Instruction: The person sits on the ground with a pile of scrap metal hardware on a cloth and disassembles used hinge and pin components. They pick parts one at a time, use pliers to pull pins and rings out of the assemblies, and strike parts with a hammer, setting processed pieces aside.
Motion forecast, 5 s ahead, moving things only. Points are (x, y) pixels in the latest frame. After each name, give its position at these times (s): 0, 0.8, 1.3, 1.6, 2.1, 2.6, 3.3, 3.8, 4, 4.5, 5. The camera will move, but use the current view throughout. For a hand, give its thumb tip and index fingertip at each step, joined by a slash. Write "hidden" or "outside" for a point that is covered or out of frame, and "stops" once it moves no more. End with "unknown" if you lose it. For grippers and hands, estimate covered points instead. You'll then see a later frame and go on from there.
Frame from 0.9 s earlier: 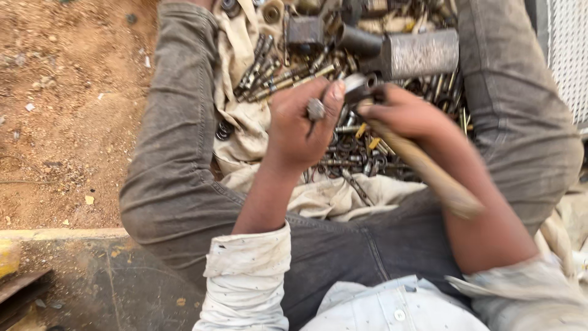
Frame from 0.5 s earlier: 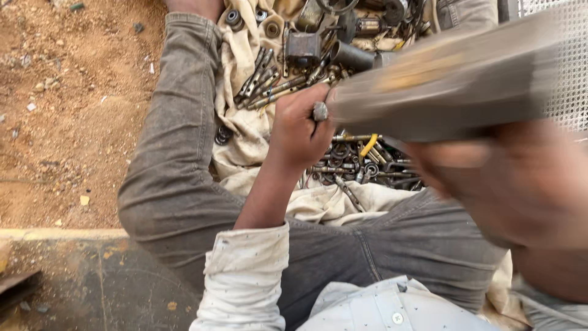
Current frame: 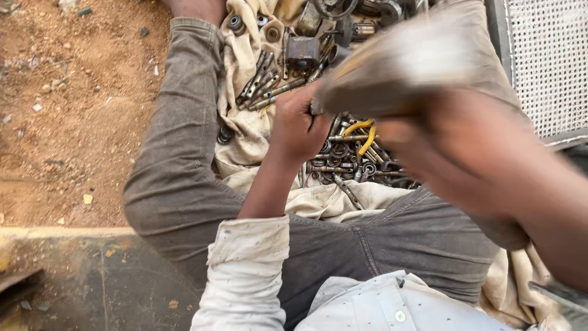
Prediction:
wooden-handled hammer: (432, 115) (480, 112) (427, 97) (450, 133) (464, 108) (398, 160) (363, 203) (363, 193) stops
steel punch: (317, 107) (312, 102) (311, 103) (308, 99) (312, 98) (287, 97) (262, 124) (249, 128) (249, 128) hidden hidden
cylindrical metal shaft assembly with bearing: hidden hidden hidden hidden hidden hidden hidden (286, 140) (287, 139) (281, 138) (254, 140)
left hand: (335, 90)/(325, 104) (332, 87)/(321, 103) (330, 90)/(325, 100) (325, 90)/(315, 103) (329, 84)/(317, 100) (318, 89)/(309, 107) (293, 112)/(285, 132) (245, 99)/(223, 83) (263, 98)/(254, 92) (301, 158)/(299, 137) (276, 139)/(267, 134)
right hand: (382, 133)/(380, 103) (419, 99)/(396, 76) (377, 120)/(367, 71) (429, 100)/(420, 66) (456, 50)/(424, 48) (381, 117)/(383, 91) (284, 154)/(284, 119) (287, 158)/(281, 119) (284, 157)/(283, 124) (353, 117)/(345, 92) (367, 136)/(359, 116)

